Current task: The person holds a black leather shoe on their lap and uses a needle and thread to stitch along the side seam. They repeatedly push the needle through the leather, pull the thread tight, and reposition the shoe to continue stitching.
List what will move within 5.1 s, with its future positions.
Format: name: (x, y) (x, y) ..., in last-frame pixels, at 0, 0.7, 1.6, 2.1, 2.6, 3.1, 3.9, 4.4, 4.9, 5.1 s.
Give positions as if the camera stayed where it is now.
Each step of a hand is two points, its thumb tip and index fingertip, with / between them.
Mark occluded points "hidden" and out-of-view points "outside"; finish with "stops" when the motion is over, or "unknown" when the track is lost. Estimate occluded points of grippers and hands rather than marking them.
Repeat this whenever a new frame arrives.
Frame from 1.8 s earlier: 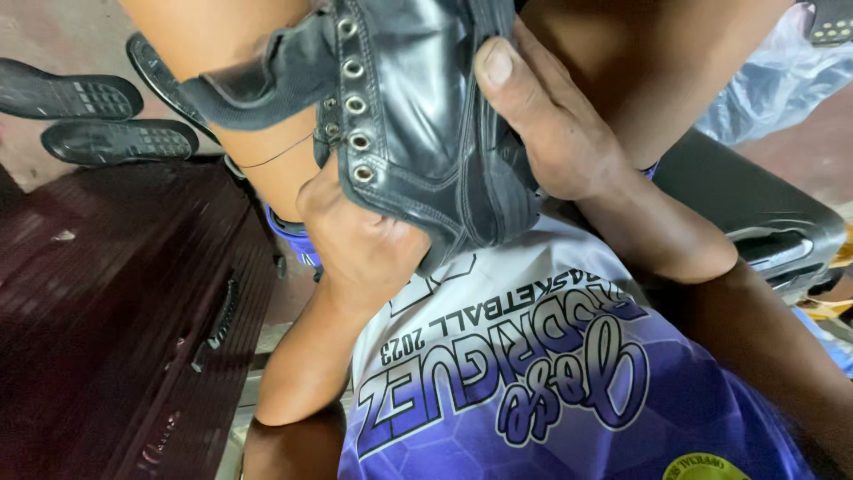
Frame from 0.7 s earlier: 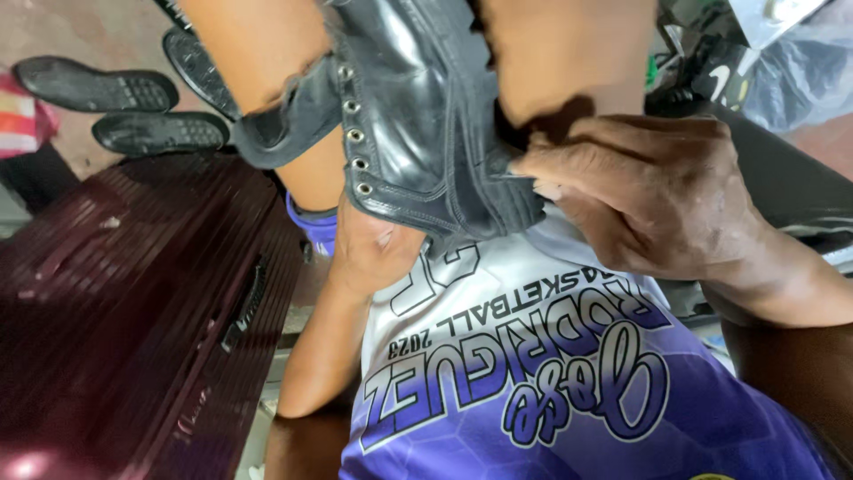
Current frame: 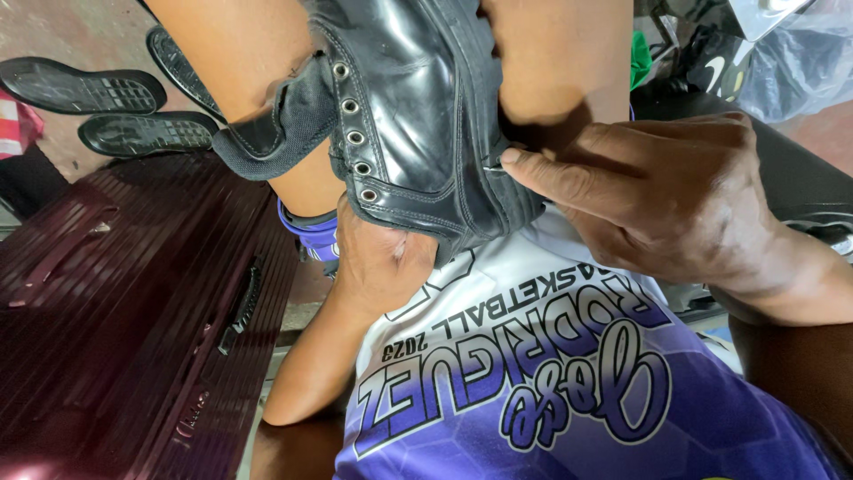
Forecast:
black leather shoe: (413, 117) (425, 92) (463, 107) (452, 105) (447, 112) (444, 109) (442, 116) (423, 110) stops
stitching awl needle: (498, 168) hidden (532, 145) (527, 152) (521, 155) (511, 157) (512, 161) (498, 159) stops
left hand: (430, 216)/(441, 201) (457, 212)/(461, 201) (454, 184)/(441, 159) (428, 193)/(439, 165) (425, 168)/(420, 101) (450, 163)/(426, 108) (458, 185)/(448, 152) (454, 189)/(440, 157) (445, 207)/(452, 179) (446, 200)/(454, 177)
right hand: (549, 182)/(510, 163) (551, 171)/(549, 145) (548, 157)/(555, 143) (545, 164)/(547, 147) (540, 165)/(558, 151) (526, 164)/(549, 152) (540, 173)/(546, 170) (535, 162)/(540, 159) (508, 177)/(582, 147) (519, 178)/(598, 156)

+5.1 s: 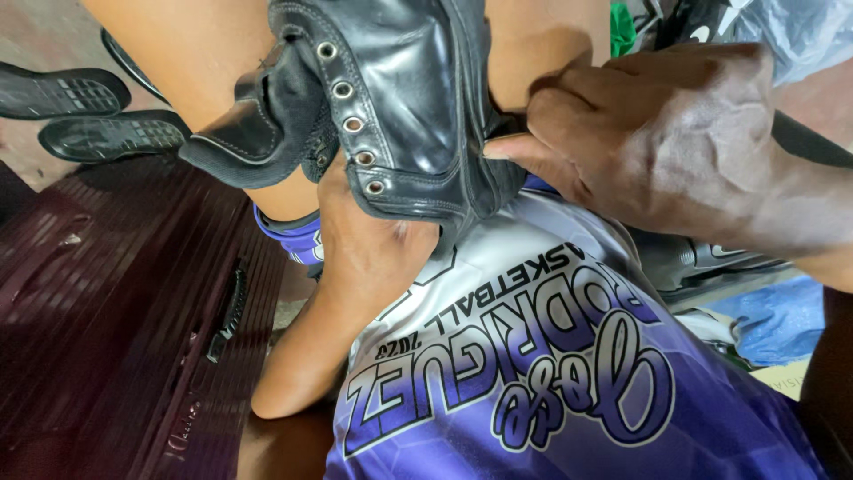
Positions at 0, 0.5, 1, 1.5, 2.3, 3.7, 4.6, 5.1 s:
black leather shoe: (397, 99) (401, 96) (410, 83) (396, 91) (395, 95) (415, 177) (395, 156) (362, 146)
stitching awl needle: (488, 141) (515, 137) (503, 126) (508, 130) (568, 179) hidden (525, 120) (560, 162)
left hand: (431, 190)/(438, 165) (435, 190)/(434, 169) (436, 183)/(439, 155) (427, 179)/(424, 155) (429, 182)/(421, 158) (431, 201)/(443, 181) (406, 191)/(405, 137) (376, 185)/(365, 126)
right hand: (506, 164)/(589, 135) (563, 162)/(522, 128) (539, 123)/(555, 103) (538, 147)/(582, 94) (480, 154)/(503, 128) (473, 193)/(482, 203) (448, 154)/(464, 168) (628, 74)/(523, 112)

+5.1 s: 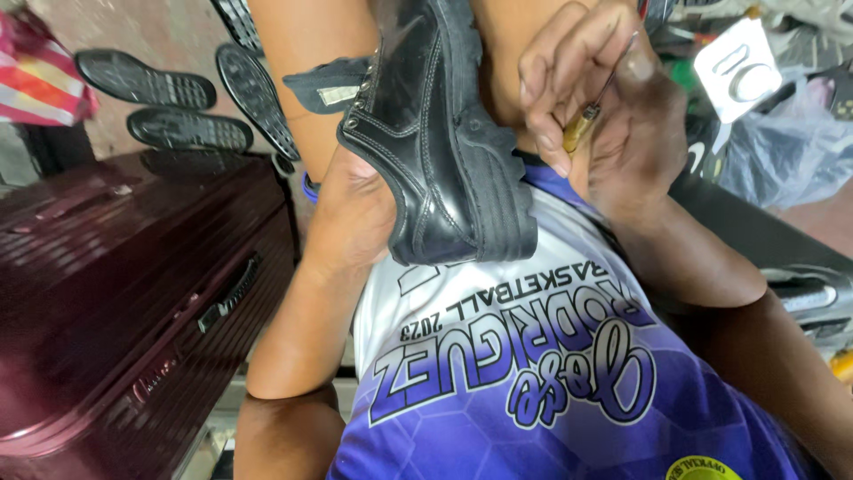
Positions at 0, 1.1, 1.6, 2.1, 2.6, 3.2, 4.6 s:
black leather shoe: (429, 120) outside (308, 1) (344, 14) (457, 91) (473, 96) (473, 107)
stitching awl needle: (588, 113) (495, 89) (468, 82) (477, 100) (532, 145) (529, 140) (554, 158)
black thread: hidden hidden hidden hidden (340, 111) (357, 102) (352, 107)
left hand: (431, 155)/(436, 105) (403, 128)/(368, 76) (407, 128)/(371, 82) (417, 139)/(397, 93) (454, 159)/(461, 146) (464, 160)/(473, 147) (468, 160)/(472, 135)
right hand: (640, 30)/(564, 84) (557, 58)/(519, 48) (505, 70)/(495, 68) (497, 106)/(523, 98) (521, 144)/(538, 153) (538, 148)/(536, 158) (496, 177)/(555, 165)

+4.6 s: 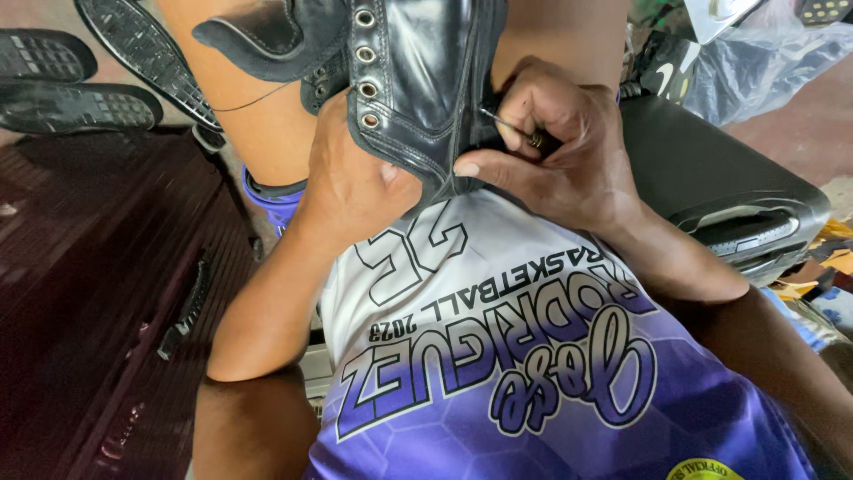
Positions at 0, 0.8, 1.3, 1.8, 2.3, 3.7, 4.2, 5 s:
black leather shoe: (416, 73) (417, 72) (413, 81) (408, 87) (405, 96) (405, 90) (411, 88) (421, 88)
stitching awl needle: (522, 133) (520, 140) (483, 158) (554, 103) (553, 108) (563, 82) (618, 67) (610, 113)
black thread: (256, 100) (258, 103) (270, 101) (265, 100) (269, 100) (487, 116) (556, 134) (290, 100)
left hand: (419, 140)/(420, 110) (422, 146)/(422, 115) (414, 153)/(415, 122) (412, 152)/(411, 121) (423, 174)/(413, 137) (420, 168)/(416, 131) (420, 163)/(425, 127) (421, 165)/(433, 128)
right hand: (456, 162)/(525, 143) (467, 170)/(521, 153) (521, 178)/(517, 159) (508, 103)/(511, 95) (517, 108)/(541, 114) (514, 95)/(526, 102) (585, 103)/(568, 110) (590, 25)/(571, 83)

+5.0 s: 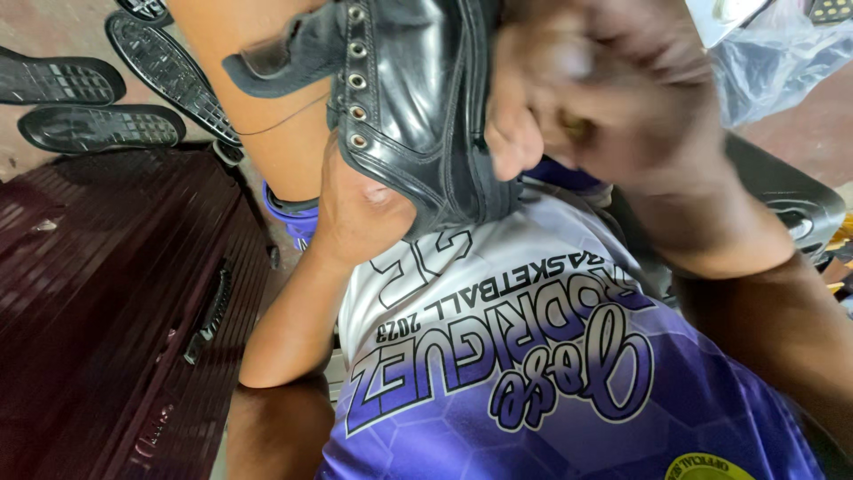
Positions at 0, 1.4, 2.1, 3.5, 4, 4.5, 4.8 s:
black leather shoe: (416, 100) (421, 104) (419, 112) (427, 87) (429, 104) (450, 90) (443, 92)
stitching awl needle: (573, 120) (575, 71) (571, 67) (567, 11) hidden hidden hidden
black thread: (283, 121) (506, 99) (498, 107) hidden (534, 81) (567, 68) (553, 13)
left hand: (420, 172)/(428, 137) (397, 186)/(423, 158) (382, 199)/(389, 150) (412, 205)/(422, 188) (398, 202)/(409, 188) (311, 173)/(312, 163) (438, 165)/(442, 144)
right hand: (546, 43)/(538, 93) outside/(561, 49) outside/(564, 58) outside/(545, 13) outside/(655, 37) outside (764, 15)/(766, 13)

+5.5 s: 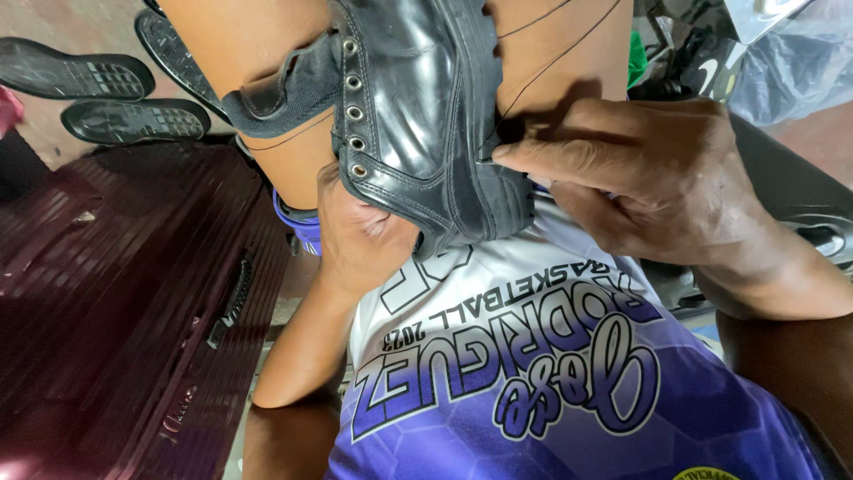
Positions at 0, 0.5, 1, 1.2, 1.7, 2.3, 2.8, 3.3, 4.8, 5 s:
black leather shoe: (420, 117) (422, 116) (428, 100) (431, 101) (453, 94) (471, 102) (467, 100) (452, 104) (461, 101) (465, 104)
stitching awl needle: (490, 160) (495, 160) (493, 149) (491, 146) (512, 147) (549, 141) (560, 143) (546, 149) stops
black thread: (553, 61) (553, 61) (553, 61) (553, 61) (553, 61) (553, 61) (265, 136) (252, 137) (280, 140) (281, 141)
left hand: (422, 185)/(427, 173) (428, 182)/(428, 180) (441, 199)/(439, 199) (437, 196)/(437, 195) (447, 196)/(444, 197) (443, 161)/(445, 144) (411, 178)/(414, 183) (408, 173)/(413, 169) (433, 153)/(448, 148) (423, 144)/(439, 143)
right hand: (552, 165)/(508, 149) (554, 190)/(510, 153) (554, 187)/(536, 152) (567, 193)/(532, 144) (574, 174)/(543, 148) (575, 164)/(548, 139) (594, 163)/(578, 140) (574, 168)/(567, 150) stops

